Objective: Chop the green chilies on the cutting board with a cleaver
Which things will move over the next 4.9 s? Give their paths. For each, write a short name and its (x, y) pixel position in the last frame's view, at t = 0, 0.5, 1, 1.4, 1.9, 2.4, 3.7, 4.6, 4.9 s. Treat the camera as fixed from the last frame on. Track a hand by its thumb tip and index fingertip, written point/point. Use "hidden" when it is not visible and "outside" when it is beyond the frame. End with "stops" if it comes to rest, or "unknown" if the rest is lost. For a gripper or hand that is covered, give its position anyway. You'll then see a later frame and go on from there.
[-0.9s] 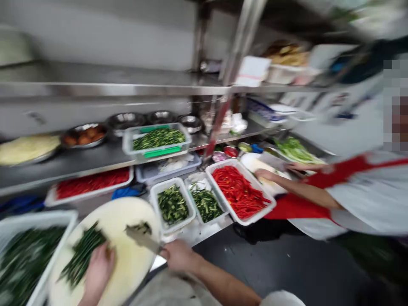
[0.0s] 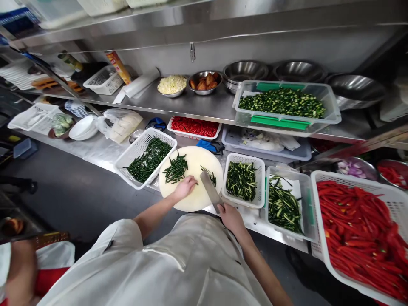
steel cleaver: (211, 190) (210, 189) (208, 197) (208, 192) (208, 188) (208, 184) (207, 198) (206, 184) (210, 195)
left hand: (195, 184)/(198, 182) (204, 192)/(207, 191) (182, 177)/(184, 175) (202, 194)/(206, 192) (201, 194)/(205, 192) (194, 183)/(197, 181) (187, 172)/(191, 168) (187, 188)/(189, 186) (187, 191)/(189, 188)
right hand: (219, 205)/(220, 210) (218, 205)/(219, 210) (219, 212)/(221, 218) (220, 209)/(221, 216) (217, 204)/(217, 208) (215, 200)/(215, 205) (219, 212)/(221, 219) (215, 201)/(215, 207) (220, 211)/(222, 217)

